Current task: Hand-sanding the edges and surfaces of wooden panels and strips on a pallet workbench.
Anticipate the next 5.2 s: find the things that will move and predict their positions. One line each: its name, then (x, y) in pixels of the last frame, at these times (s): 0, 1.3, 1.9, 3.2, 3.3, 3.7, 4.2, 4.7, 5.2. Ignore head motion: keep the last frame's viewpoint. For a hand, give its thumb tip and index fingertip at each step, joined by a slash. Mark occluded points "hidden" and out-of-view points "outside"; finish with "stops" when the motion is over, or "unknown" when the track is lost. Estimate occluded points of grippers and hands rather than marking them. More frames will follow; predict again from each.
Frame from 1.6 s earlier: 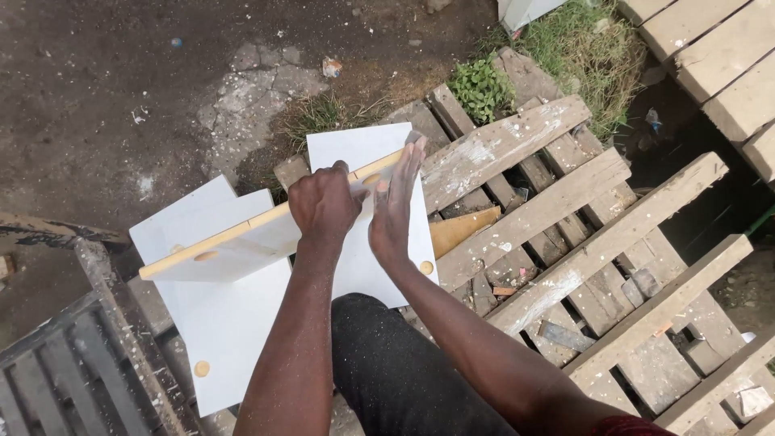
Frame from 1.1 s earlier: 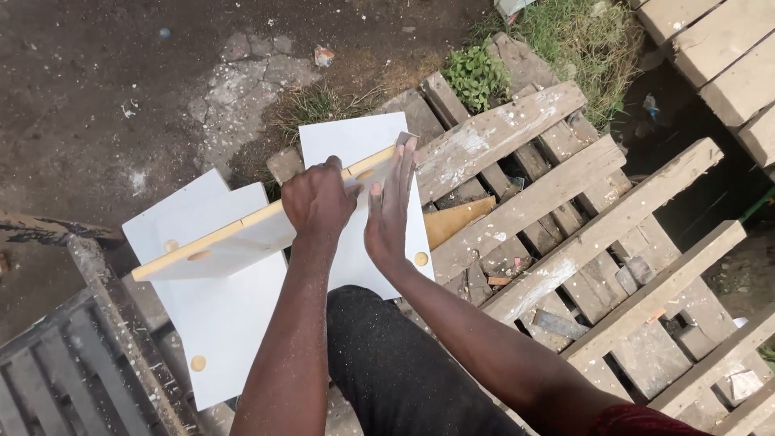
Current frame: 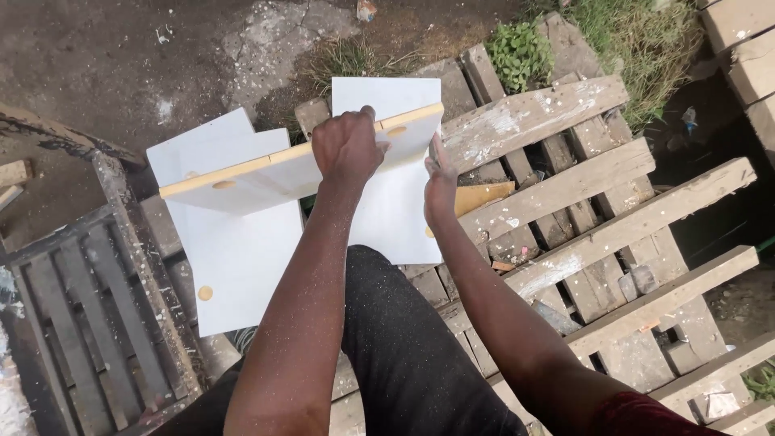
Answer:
white wooden panel with hinge holes: (291, 173) (309, 171) (411, 133) (418, 104) (464, 87) (485, 108) (365, 110) (342, 118) (351, 105)
small gray piece of sandpaper: (434, 151) (397, 125) (487, 107) (394, 38) (311, 107) (351, 122) (433, 99) (292, 116) (343, 140)
left hand: (371, 143)/(367, 130) (234, 179)/(203, 174) (445, 81)/(388, 31) (406, 119)/(389, 114) (407, 125)/(393, 113) (419, 145)/(406, 124) (318, 119)/(314, 105) (322, 209)/(295, 141) (314, 169)/(295, 115)
right hand: (426, 161)/(435, 135) (412, 149)/(395, 124) (474, 117)/(481, 70) (445, 100)/(398, 58) (372, 162)/(313, 130) (411, 157)/(355, 133) (437, 124)/(440, 78) (307, 229)/(306, 115) (372, 217)/(349, 141)

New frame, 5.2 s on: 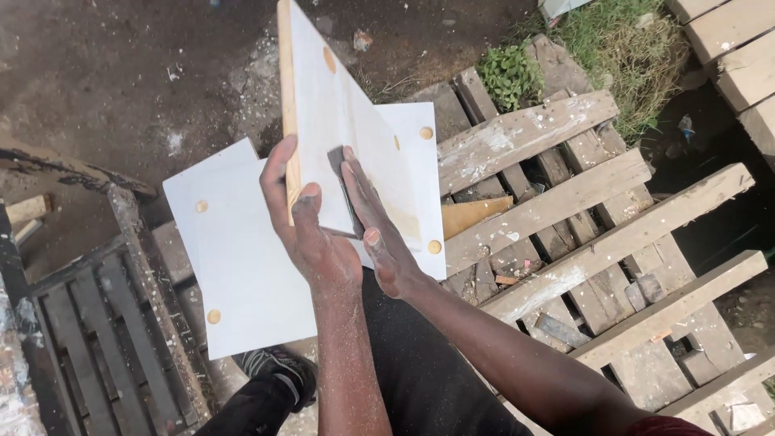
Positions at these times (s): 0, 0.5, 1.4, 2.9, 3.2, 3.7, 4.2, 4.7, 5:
white wooden panel with hinge holes: (345, 133) (333, 155) (364, 156) (397, 155) (395, 146) (393, 156) (397, 149) (398, 156) (387, 156)
small gray piece of sandpaper: (339, 163) (399, 197) (447, 109) (435, 86) (469, 107) (391, 82) (556, 160) (441, 134) (564, 165)
left hand: (312, 191)/(294, 143) (283, 177)/(246, 152) (352, 121)/(293, 124) (413, 116)/(350, 102) (415, 110)/(351, 89) (401, 101)/(368, 93) (394, 123)/(338, 106) (370, 131)/(307, 108) (356, 136)/(292, 125)
right hand: (366, 234)/(345, 164) (397, 234)/(402, 194) (447, 155)/(445, 120) (449, 137)/(428, 86) (473, 142)/(469, 107) (426, 138)/(406, 93) (571, 165)/(564, 141) (468, 175)/(433, 135) (578, 183)/(564, 165)

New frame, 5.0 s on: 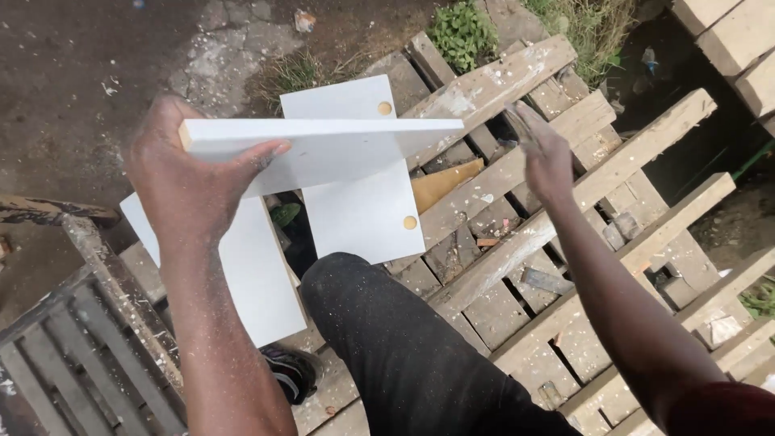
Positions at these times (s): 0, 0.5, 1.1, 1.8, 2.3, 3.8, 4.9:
white wooden panel with hinge holes: (317, 151) (286, 165) (267, 217) (265, 220) (260, 217) (267, 226) (290, 247)
small gray piece of sandpaper: (513, 121) (413, 157) (380, 169) (379, 163) (374, 167) (379, 164) (384, 163)
left hand: (279, 136)/(203, 139) (246, 163)/(170, 144) (152, 250)/(176, 276) (156, 249)/(170, 285) (156, 255)/(174, 282) (160, 268)/(165, 280) (167, 312)/(182, 303)
right hand: (530, 137)/(514, 122) (437, 170)/(411, 149) (377, 178)/(371, 153) (375, 172)/(364, 146) (365, 170)/(378, 143) (382, 179)/(371, 153) (401, 172)/(379, 159)

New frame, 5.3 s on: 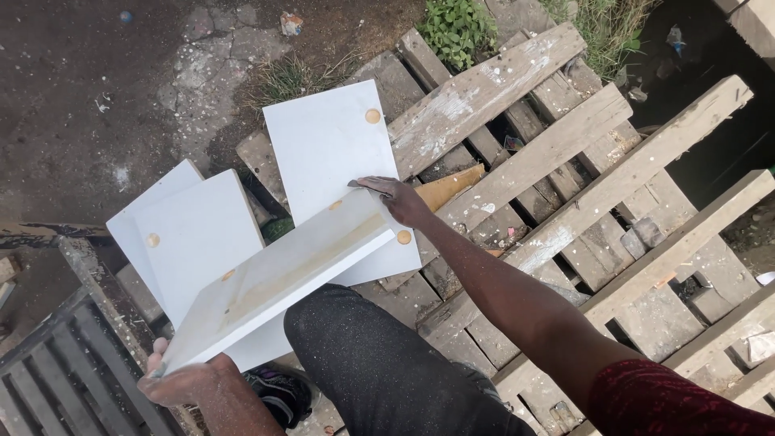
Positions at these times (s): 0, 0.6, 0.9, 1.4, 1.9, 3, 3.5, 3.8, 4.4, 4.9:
white wooden panel with hinge holes: (281, 274) (290, 272) (279, 259) (190, 289) (194, 299) stops
white wooden panel with hinge holes: (339, 179) (339, 179) (339, 179) (339, 179) (330, 187) (376, 133) (366, 142) (371, 147) (367, 135) (353, 125)
small gray piece of sandpaper: (361, 184) (349, 186) (334, 193) (210, 205) (388, 205) (375, 82) (384, 31) (377, 61) (318, 170) (300, 173)
left hand: (139, 382)/(151, 359) (142, 363)/(153, 342) (127, 347)/(144, 346) (112, 362)/(116, 383) (307, 246)/(300, 254) (327, 232)/(318, 209) (323, 238)/(310, 245) (326, 238)/(312, 238) (311, 238)/(300, 237) (301, 233)/(291, 212)
right hand: (370, 196)/(355, 181) (358, 212)/(354, 183) (344, 200)/(337, 180) (222, 207)/(213, 192) (396, 225)/(400, 203) (404, 129)/(376, 91) (425, 74)/(375, 47) (424, 100)/(370, 78) (372, 175)/(327, 155) (341, 190)/(318, 171)

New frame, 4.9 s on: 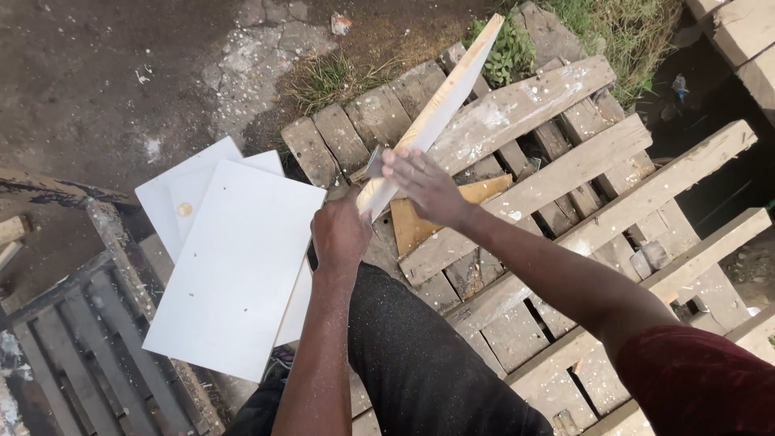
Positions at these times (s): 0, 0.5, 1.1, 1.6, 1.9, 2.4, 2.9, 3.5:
white wooden panel with hinge holes: (431, 125) (429, 143) (435, 126) (438, 131) (436, 137) (440, 129) (439, 142) (418, 151)
small gray piece of sandpaper: (378, 162) (463, 61) (415, 124) (392, 146) (471, 50) (382, 171) (468, 71) (434, 100)
left hand: (372, 218)/(363, 198) (370, 217)/(360, 195) (370, 217)/(362, 197) (379, 225)/(364, 197) (377, 225)/(363, 198) (378, 225)/(368, 207) (384, 231)/(364, 210) (365, 231)/(354, 222)
right hand: (412, 182)/(395, 162) (451, 108)/(460, 72) (395, 157)/(429, 114) (404, 178)/(411, 138) (465, 112)/(459, 70) (426, 181)/(397, 163) (476, 107)/(452, 84) (444, 128)/(430, 94)

